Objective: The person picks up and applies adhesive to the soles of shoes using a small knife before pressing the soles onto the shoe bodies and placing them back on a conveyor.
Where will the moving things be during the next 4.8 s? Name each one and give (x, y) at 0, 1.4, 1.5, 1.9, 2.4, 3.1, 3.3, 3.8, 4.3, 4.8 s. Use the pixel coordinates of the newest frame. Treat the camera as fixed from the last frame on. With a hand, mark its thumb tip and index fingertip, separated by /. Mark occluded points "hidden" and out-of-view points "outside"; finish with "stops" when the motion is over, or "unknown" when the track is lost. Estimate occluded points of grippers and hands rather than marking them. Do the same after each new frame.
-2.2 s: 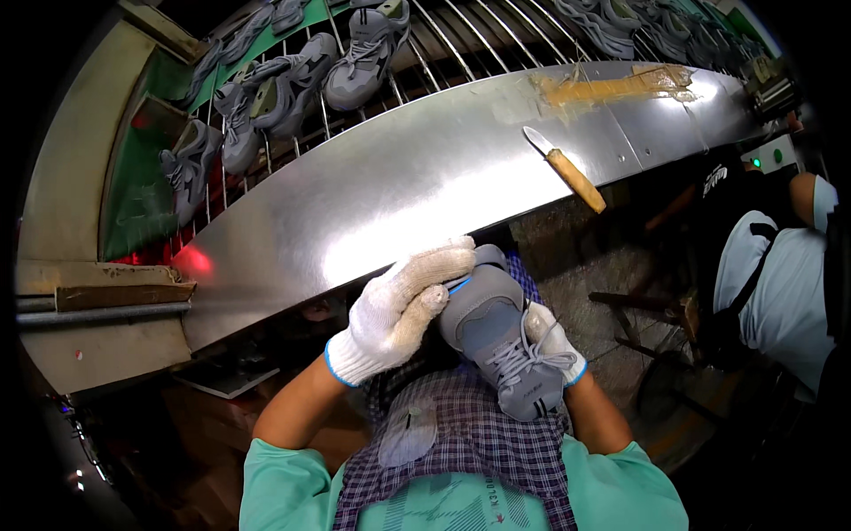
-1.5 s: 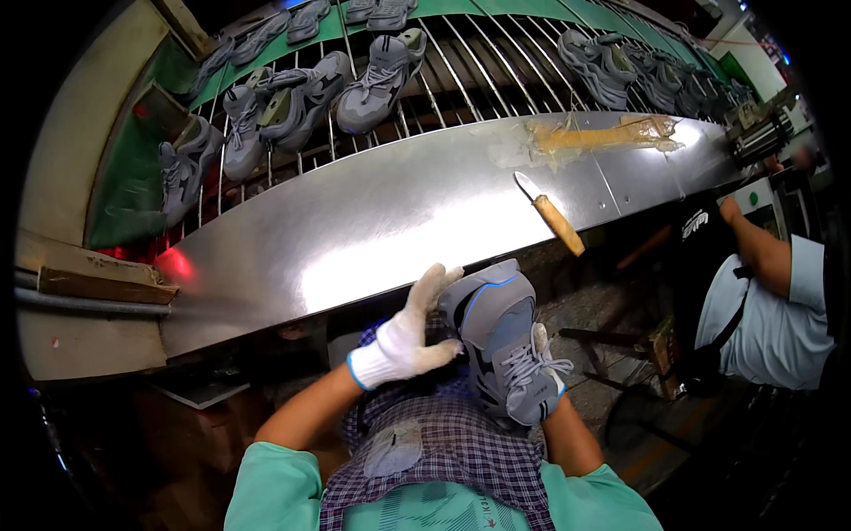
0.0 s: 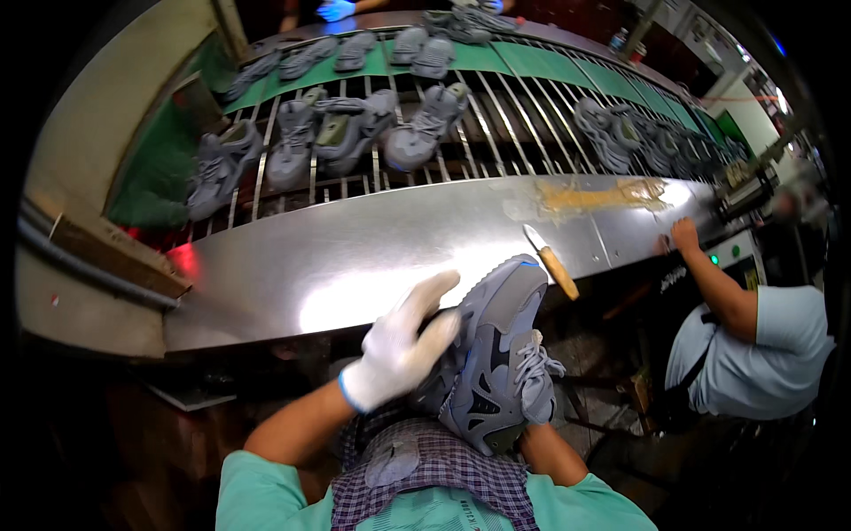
gray sneaker with sole: (492, 356) (407, 374) (409, 374) (408, 378) (411, 388) (409, 378) (409, 378) (416, 393) (404, 377) (452, 368)
left hand: (455, 319)/(461, 282) (403, 358)/(394, 254) (405, 354)/(391, 252) (404, 332)/(401, 288) (416, 294)/(400, 300) (360, 262)/(381, 274) (370, 272)/(379, 271) (395, 302)/(396, 271) (346, 297)/(372, 288) (429, 403)/(420, 332)
right hand: (533, 341)/(490, 334) (425, 316)/(415, 288) (410, 303)/(402, 281) (448, 363)/(446, 299) (441, 344)/(429, 296) (450, 368)/(431, 328) (442, 326)/(435, 301) (432, 341)/(444, 335) (412, 384)/(420, 268) (494, 329)/(457, 318)

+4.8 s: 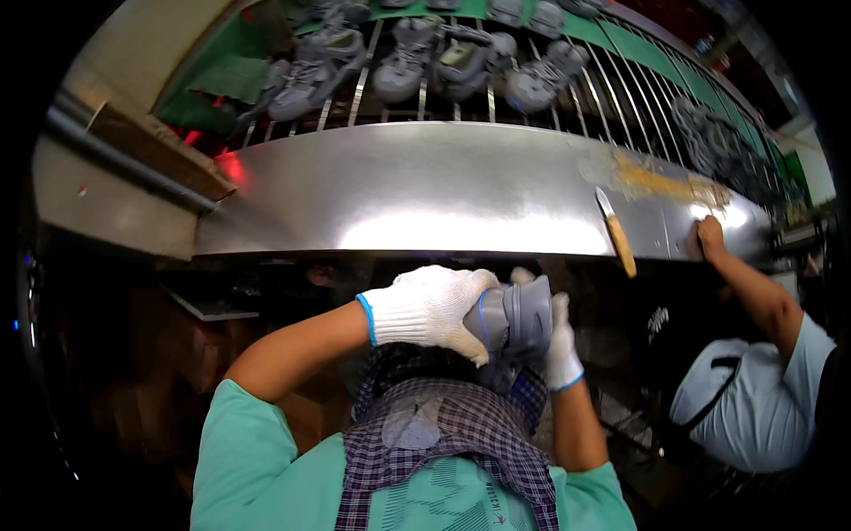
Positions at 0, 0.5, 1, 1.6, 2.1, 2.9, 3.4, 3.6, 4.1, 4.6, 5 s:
gray sneaker with sole: (508, 325) (460, 336) (505, 324) (498, 314) (496, 315) (461, 214) (471, 214) (467, 211) (456, 177) (459, 159) (460, 157)
small wooden-handled knife: (616, 232) (616, 232) (616, 232) (616, 232) (616, 232) (616, 232) (633, 228) (563, 227) (409, 244) (388, 211) (507, 138)
left hand: (480, 358)/(481, 282) (437, 326)/(435, 276) (497, 383)/(496, 323) (490, 382)/(486, 314) (490, 373)/(480, 308) (393, 146)/(395, 138) (439, 281)/(399, 253) (443, 274)/(372, 202) (435, 231)/(380, 168) (414, 211)/(379, 159) (441, 209)/(412, 130)
right hand: (559, 293)/(519, 274) (532, 357)/(519, 348) (501, 401)/(521, 331) (495, 390)/(520, 319) (497, 384)/(520, 320) (506, 245)/(501, 218) (627, 232)/(631, 213) (570, 234)/(579, 203) (437, 266)/(450, 247) (407, 233)/(425, 223) (503, 161)/(527, 156)

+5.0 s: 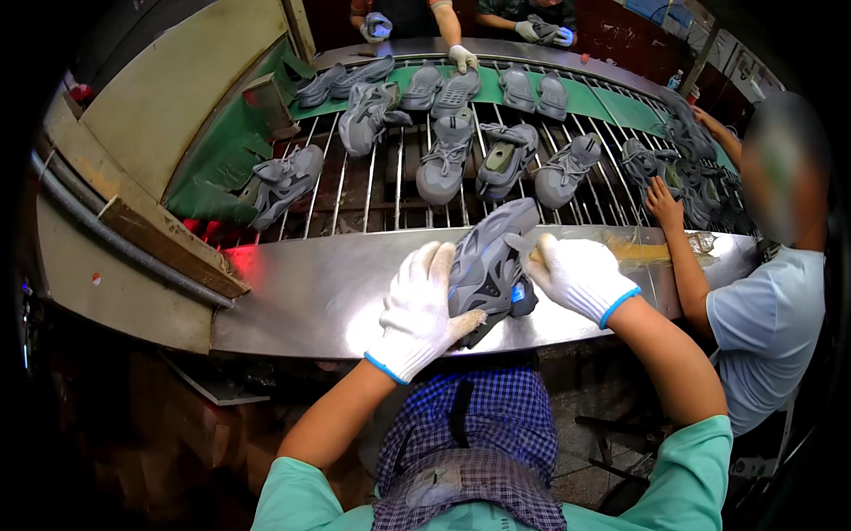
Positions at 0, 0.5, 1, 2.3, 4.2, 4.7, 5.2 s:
gray sneaker with sole: (489, 269) (451, 274) (417, 239) (550, 321) (463, 330) (448, 331) (643, 182)
small wooden-handled knife: (535, 254) (579, 278) stops
left hand: (473, 317)/(445, 246) (406, 322)/(361, 270) (402, 259)/(357, 219) (587, 384)/(620, 353) (475, 414)/(492, 403) (435, 408)/(454, 397) (355, 250)/(339, 218)
right hand: (527, 269)/(546, 260) (571, 291)/(584, 263) (469, 271)/(479, 227) (624, 330)/(637, 295) (461, 304)/(467, 266) (476, 374)/(479, 336) (679, 192)/(664, 191)

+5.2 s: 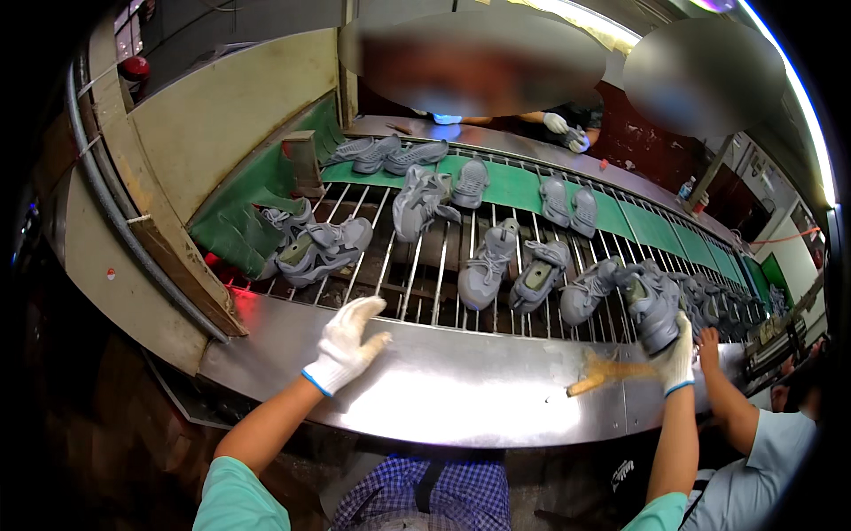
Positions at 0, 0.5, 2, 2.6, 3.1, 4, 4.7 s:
gray rubber sole: (376, 154) (376, 154) (347, 164) (284, 344) stops
gray rubber sole: (469, 183) (469, 183) (445, 259) (374, 358) (359, 353) stops
gray laced shoe upper: (488, 265) (488, 265) (488, 265) (488, 265) (488, 265) (524, 328) (441, 499)
left hand: (391, 335)/(383, 302) (370, 197)/(373, 169) (336, 215)/(325, 186) (322, 414)/(307, 388) (346, 383)/(334, 361) (345, 379)/(337, 362) (457, 437)/(451, 410)
right hand: (683, 318)/(669, 316) (501, 218)/(502, 194) (452, 325)/(452, 294) (374, 421)/(380, 387) (495, 296)/(475, 301) (583, 337)/(563, 319) (470, 478)/(426, 488)

